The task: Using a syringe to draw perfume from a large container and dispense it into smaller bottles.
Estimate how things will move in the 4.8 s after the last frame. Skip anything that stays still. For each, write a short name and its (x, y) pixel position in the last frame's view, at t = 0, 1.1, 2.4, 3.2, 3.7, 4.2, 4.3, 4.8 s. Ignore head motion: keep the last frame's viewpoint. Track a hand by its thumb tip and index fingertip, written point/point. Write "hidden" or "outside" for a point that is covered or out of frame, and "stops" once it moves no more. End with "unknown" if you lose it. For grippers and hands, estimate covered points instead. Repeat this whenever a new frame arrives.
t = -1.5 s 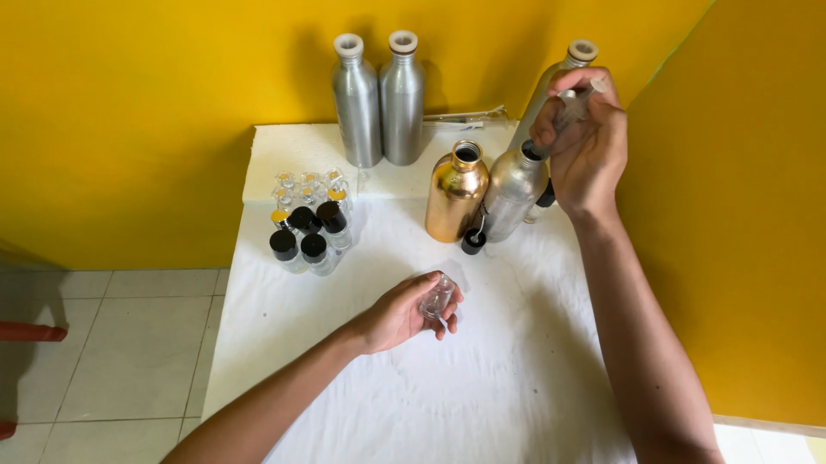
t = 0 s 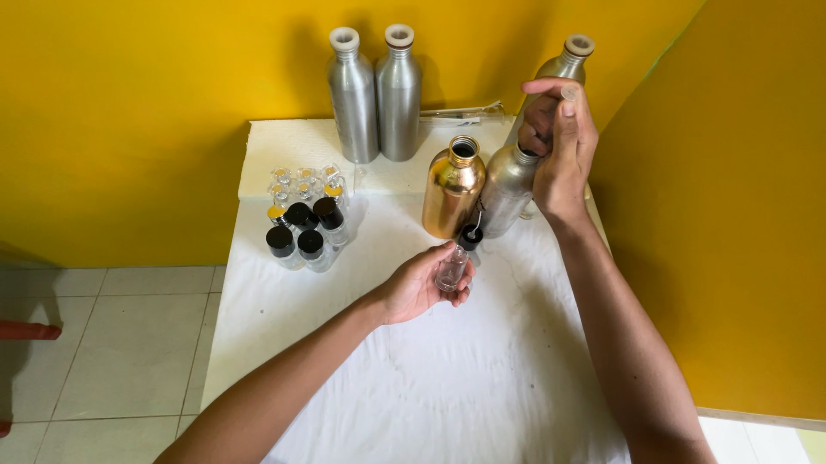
clear plastic syringe: (552, 130) (551, 118) (577, 100) (617, 76) (563, 161) (516, 206) (515, 205) (528, 202)
right hand: (567, 100)/(530, 92) (566, 92)/(532, 99) (618, 75)/(574, 61) (613, 64)/(673, 7) (610, 126)/(567, 171) (581, 160)/(529, 217) (565, 163)/(524, 221) (579, 160)/(545, 212)

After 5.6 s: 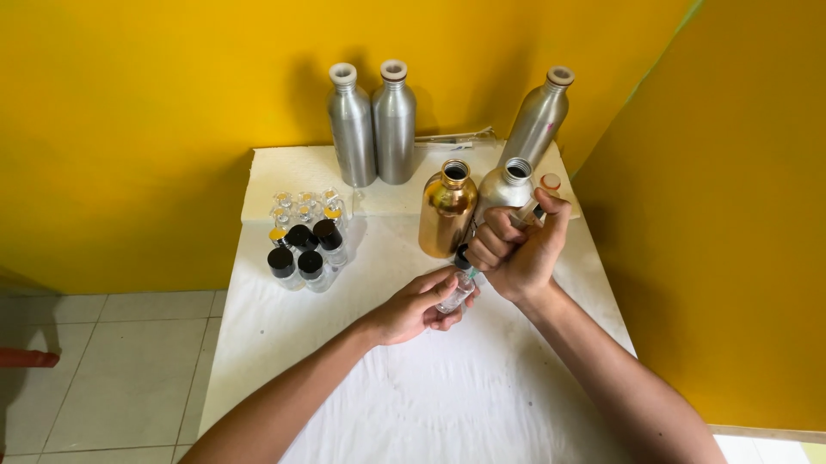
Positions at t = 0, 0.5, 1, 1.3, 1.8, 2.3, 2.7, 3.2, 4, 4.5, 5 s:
clear plastic syringe: (515, 223) (502, 232) (488, 225) (481, 228) (486, 229) (483, 229) (468, 236) (495, 227) (481, 227) (485, 219) (611, 90)
left hand: (454, 276)/(471, 286) (458, 282)/(464, 292) (444, 264)/(476, 288) (446, 265)/(472, 293) (449, 266)/(467, 294) (456, 272)/(468, 294) (451, 272)/(469, 294) (457, 280)/(470, 298) (444, 269)/(467, 293) (448, 270)/(471, 297) (459, 281)/(470, 310)
right hand: (545, 192)/(527, 237) (520, 207)/(505, 248) (500, 212)/(479, 215) (493, 208)/(467, 211) (513, 206)/(487, 198) (511, 206)/(473, 208) (510, 198)/(460, 253) (522, 189)/(505, 237) (489, 213)/(480, 209) (497, 197)/(459, 178) (670, 61)/(627, 31)

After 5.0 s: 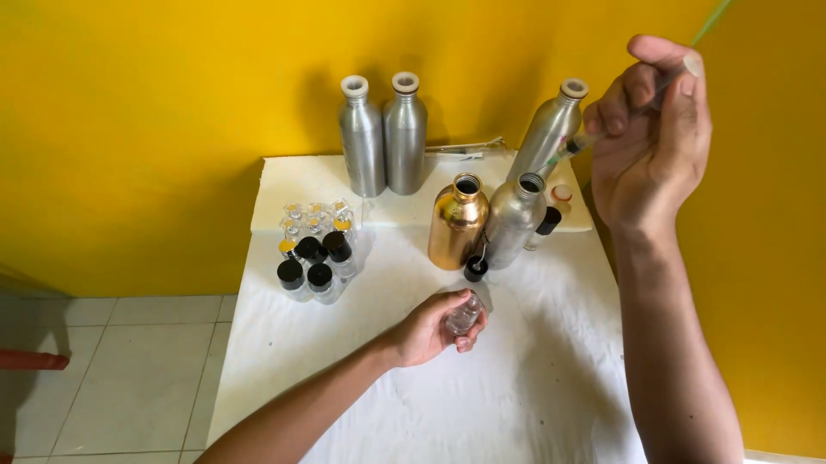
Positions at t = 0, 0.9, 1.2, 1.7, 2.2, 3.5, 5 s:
clear plastic syringe: (626, 111) (557, 148) (555, 147) (550, 142) (553, 142) (570, 134) (592, 118)
right hand: (687, 83)/(643, 53) (578, 128)/(537, 130) (577, 125)/(538, 122) (567, 118)/(529, 114) (574, 117)/(544, 112) (599, 106)/(570, 104) (581, 114)/(589, 79)

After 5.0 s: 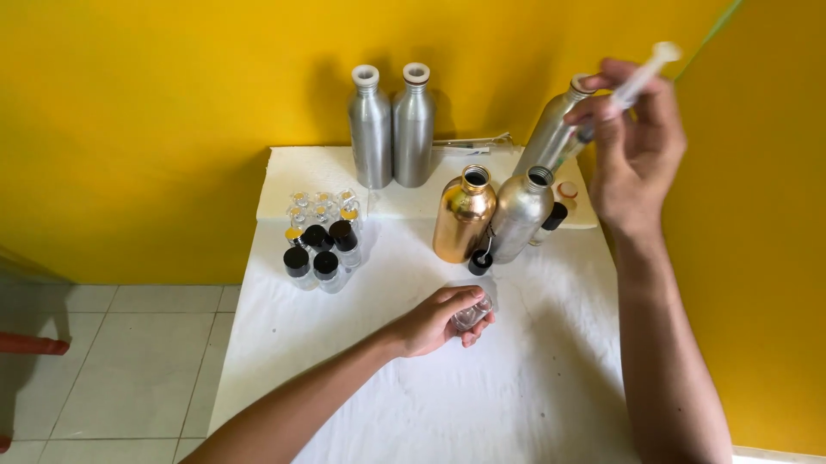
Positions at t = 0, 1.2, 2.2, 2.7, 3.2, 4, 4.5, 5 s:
clear plastic syringe: (609, 110) (520, 234) (526, 237) (522, 238) (511, 239) (501, 240) (504, 244) (510, 242)
small uncapped clear glass bottle: (470, 313) (461, 307) (466, 301) (456, 302) (455, 297) (467, 305) (475, 313) (479, 318)
left hand: (480, 293)/(487, 318) (469, 285)/(479, 306) (459, 270)/(484, 292) (457, 276)/(470, 297) (454, 271)/(474, 291) (466, 285)/(485, 292) (471, 289)/(493, 301) (473, 294)/(493, 311)
right hand: (598, 105)/(608, 69) (579, 187)/(538, 245) (568, 198)/(541, 249) (562, 203)/(537, 251) (543, 206)/(509, 256) (510, 228)/(497, 219) (523, 212)/(502, 205) (531, 210)/(507, 209)

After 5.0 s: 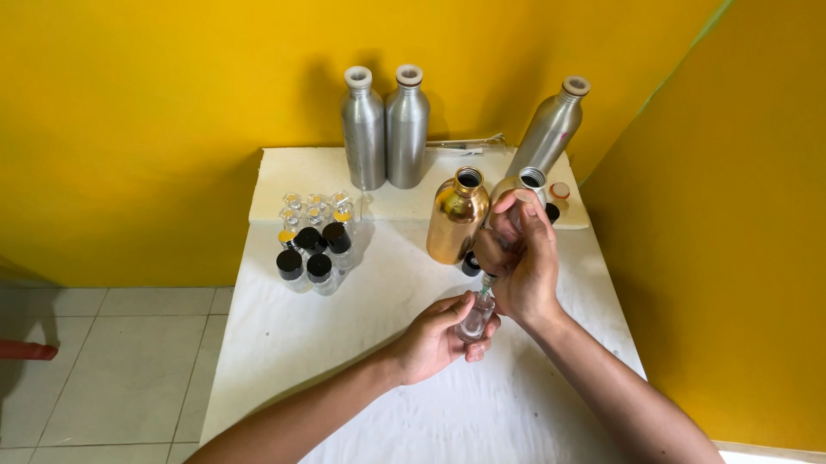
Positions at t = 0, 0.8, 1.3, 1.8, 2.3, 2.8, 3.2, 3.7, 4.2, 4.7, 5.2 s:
clear plastic syringe: (506, 241) (487, 260) (516, 246) (515, 237) (497, 228) (488, 236) (494, 244) (499, 250) (513, 258) (514, 260) (488, 241)
small uncapped clear glass bottle: (475, 317) (457, 314) (456, 315) (464, 306) (461, 301) (463, 306) (467, 310) stops
left hand: (470, 293)/(489, 310) (458, 283)/(477, 309) (462, 284)/(478, 315) (466, 287)/(475, 291) (447, 273)/(477, 289) (450, 275)/(481, 294) (455, 279)/(482, 297) (459, 280)/(483, 301) (471, 291)/(476, 310) (472, 292)/(474, 310) (463, 288)/(475, 302)
right hand: (527, 209)/(503, 208) (537, 231)/(474, 240) (571, 202)/(533, 254) (558, 202)/(531, 248) (528, 216)/(492, 220) (497, 227)/(477, 199) (511, 213)/(481, 212) (517, 237)/(478, 232) (565, 238)/(507, 276) (546, 233)/(523, 276) (498, 227)/(473, 224)

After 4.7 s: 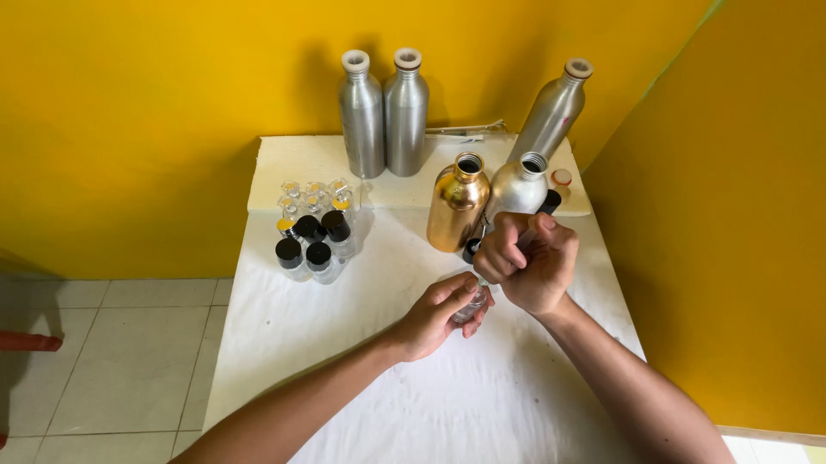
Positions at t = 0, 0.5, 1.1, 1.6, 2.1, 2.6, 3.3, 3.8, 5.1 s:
clear plastic syringe: (518, 246) (491, 227) (593, 168) (598, 108) (559, 128) (556, 129) (557, 126) (562, 125) (577, 110)
right hand: (550, 218)/(526, 263) (501, 212)/(475, 211) (629, 147)/(617, 131) (616, 93)/(612, 74) (566, 122)/(556, 117) (573, 105)/(544, 104) (582, 103)/(552, 97) (585, 102)/(557, 103) (614, 83)/(582, 86)

